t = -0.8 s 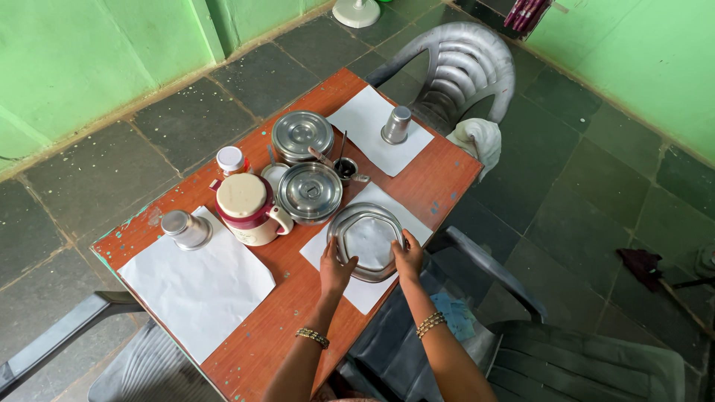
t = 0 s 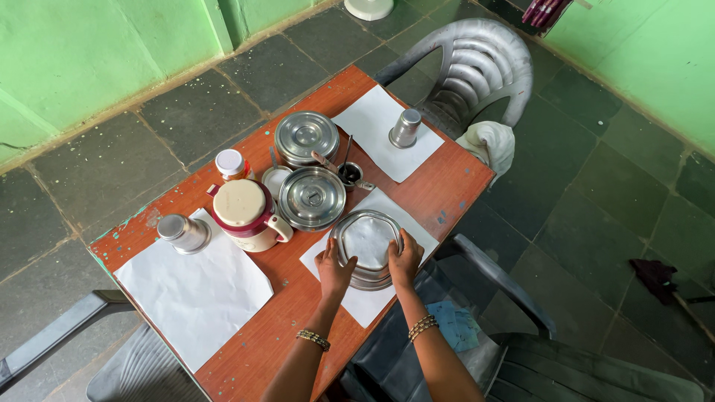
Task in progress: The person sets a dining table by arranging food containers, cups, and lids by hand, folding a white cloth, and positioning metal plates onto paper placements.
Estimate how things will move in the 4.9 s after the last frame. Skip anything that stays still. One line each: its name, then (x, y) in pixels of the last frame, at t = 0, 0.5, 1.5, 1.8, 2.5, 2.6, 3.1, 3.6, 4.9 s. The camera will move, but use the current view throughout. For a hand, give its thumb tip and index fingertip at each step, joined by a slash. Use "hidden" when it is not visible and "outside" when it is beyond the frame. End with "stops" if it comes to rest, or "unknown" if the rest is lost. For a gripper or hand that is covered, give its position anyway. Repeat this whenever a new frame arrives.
stack of steel plates: (368, 246) (367, 244) (364, 248) (366, 255) (385, 303) (387, 335) outside outside (688, 305)
left hand: (356, 260)/(331, 238) (357, 262)/(333, 237) (354, 255)/(321, 237) (354, 263)/(325, 240) (355, 304)/(345, 282) (359, 325)/(355, 301) outside/(383, 397) outside (621, 302)/(602, 263)
right hand: (391, 242)/(401, 230) (387, 243)/(400, 229) (385, 246)/(402, 234) (390, 254)/(393, 255) (395, 335)/(413, 330) (396, 365)/(411, 355) outside outside outside

